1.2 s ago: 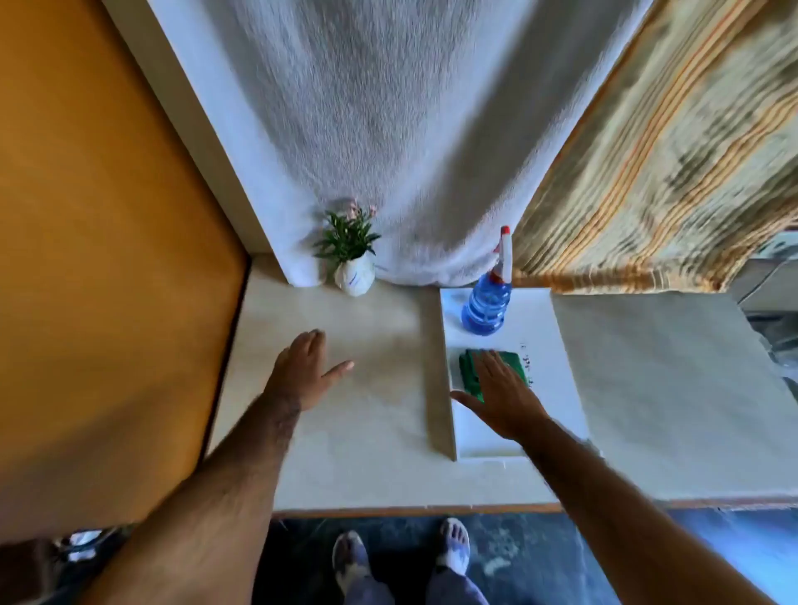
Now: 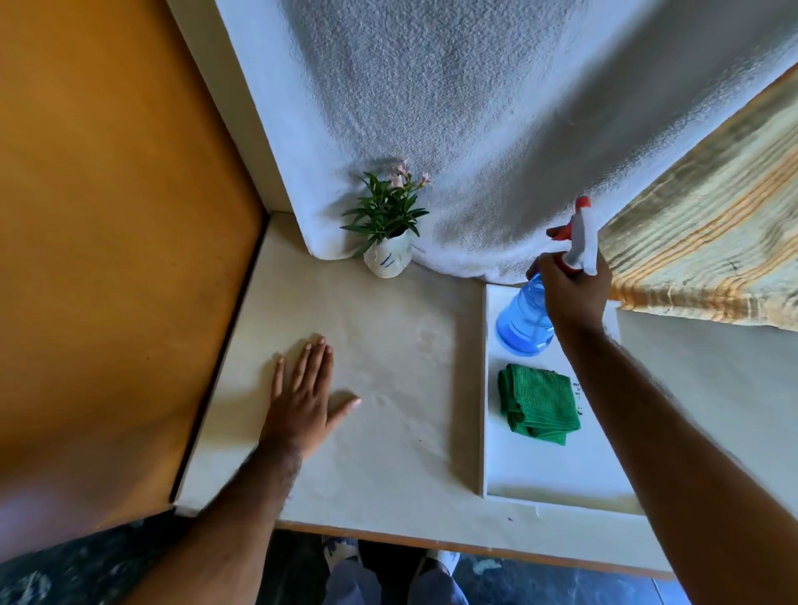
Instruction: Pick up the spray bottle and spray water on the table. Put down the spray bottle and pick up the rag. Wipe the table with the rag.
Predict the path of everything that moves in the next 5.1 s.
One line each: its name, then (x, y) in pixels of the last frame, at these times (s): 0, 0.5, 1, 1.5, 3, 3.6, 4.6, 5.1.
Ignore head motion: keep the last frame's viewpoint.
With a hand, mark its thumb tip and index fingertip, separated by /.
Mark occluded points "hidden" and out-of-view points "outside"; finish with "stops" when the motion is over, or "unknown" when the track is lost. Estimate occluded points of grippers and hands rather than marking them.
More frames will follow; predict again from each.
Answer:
blue spray bottle: (541, 303) (427, 369) (422, 368) (428, 368) (553, 305) stops
folded green rag: (539, 402) (539, 402) (539, 402) (539, 402) (535, 397) (535, 383) (375, 300) (379, 298)
right hand: (546, 269)/(548, 243) (403, 306)/(403, 307) (391, 300)/(398, 313) (413, 300)/(415, 310) (500, 422)/(516, 378) (557, 410)/(548, 359) (392, 299)/(369, 289) (402, 295)/(372, 283)

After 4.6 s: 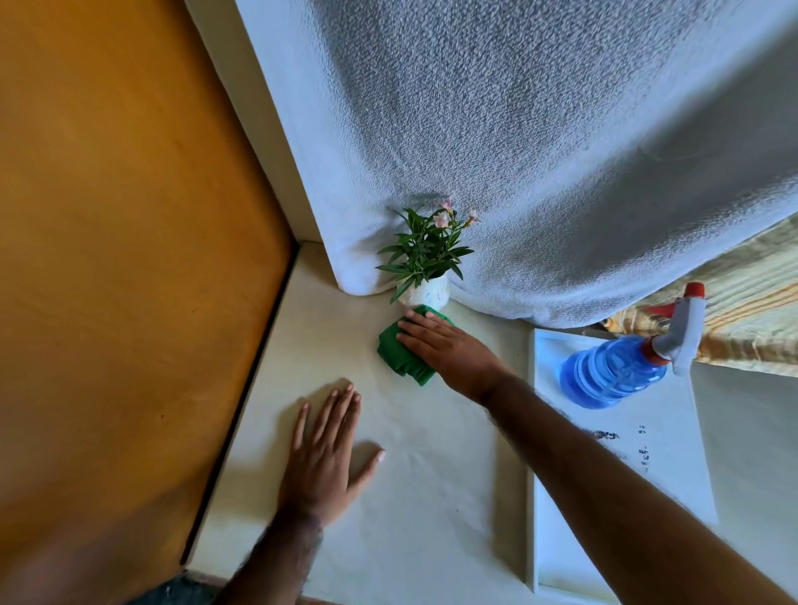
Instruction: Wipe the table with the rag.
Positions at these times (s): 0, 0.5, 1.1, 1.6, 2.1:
folded green rag: (411, 344) (416, 341) (423, 333) (420, 329) (431, 367)
right hand: (431, 345)/(406, 332) (441, 340)/(410, 326) (447, 334)/(419, 322) (432, 333)/(409, 321) (467, 377)/(429, 342)

